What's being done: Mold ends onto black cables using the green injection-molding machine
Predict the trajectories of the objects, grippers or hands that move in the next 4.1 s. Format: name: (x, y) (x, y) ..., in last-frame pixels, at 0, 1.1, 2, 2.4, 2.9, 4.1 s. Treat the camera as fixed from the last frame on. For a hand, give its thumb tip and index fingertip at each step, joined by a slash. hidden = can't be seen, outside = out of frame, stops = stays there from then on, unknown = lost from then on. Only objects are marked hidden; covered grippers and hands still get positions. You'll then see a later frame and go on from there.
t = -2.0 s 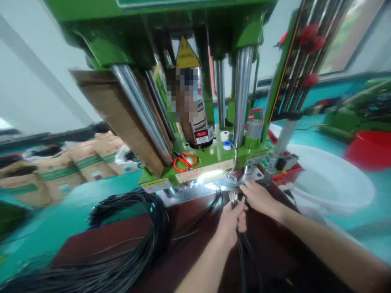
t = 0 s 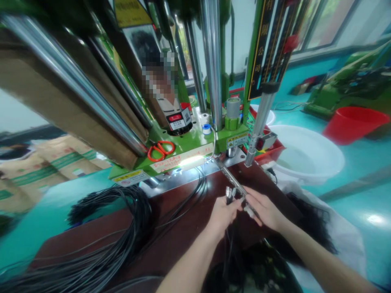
small bunch of black cables: (230, 232) (228, 229) (224, 228) (221, 226) (217, 228) (216, 229)
left hand: (241, 198)/(239, 209) (237, 196)/(235, 206) (227, 188)/(228, 201) (217, 185)/(221, 194) (224, 189)/(221, 201) (214, 184)/(215, 199)

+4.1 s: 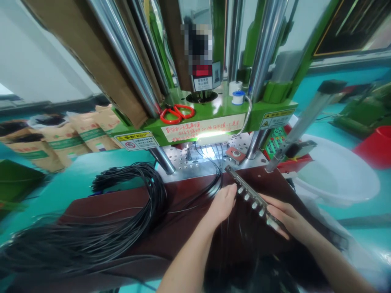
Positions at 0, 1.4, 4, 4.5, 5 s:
metal fixture bar with pegs: (253, 196) (257, 205) (238, 184) stops
small bunch of black cables: (211, 187) (211, 187) (217, 177) (216, 170) (227, 185)
left hand: (234, 183)/(233, 199) (237, 181)/(233, 197) (220, 159)/(221, 160) (216, 154)/(220, 154) (228, 162)/(231, 163)
right hand: (264, 204)/(254, 194) (265, 210)/(254, 198) (225, 135)/(225, 135) unknown

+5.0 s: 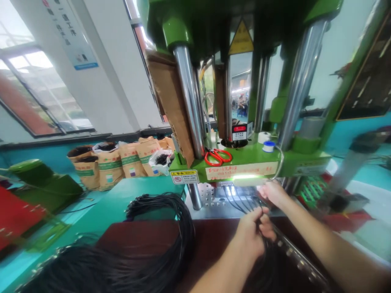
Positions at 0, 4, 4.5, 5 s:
left hand: (262, 207)/(265, 209) (246, 200)/(250, 203) unknown

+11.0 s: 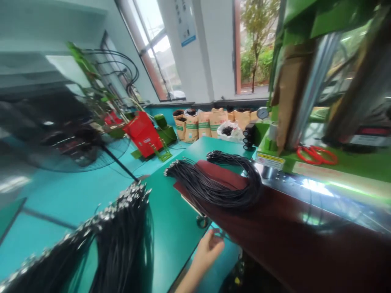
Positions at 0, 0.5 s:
left hand: (224, 242)/(221, 231) (171, 204)/(173, 203)

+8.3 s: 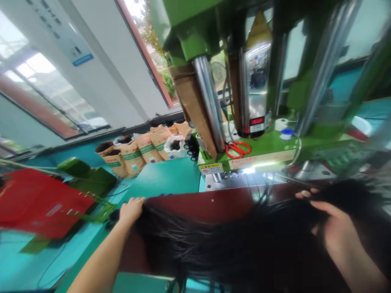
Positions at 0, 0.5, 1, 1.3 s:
large bundle of black cables: (244, 243) (234, 249) (253, 250) (271, 253)
left hand: (138, 204)/(145, 202) (144, 200)/(150, 198) outside/(238, 240) (256, 289)/(254, 225)
right hand: (312, 202)/(317, 191) (311, 202)/(315, 192) (314, 204)/(317, 193) (337, 225)/(341, 210)

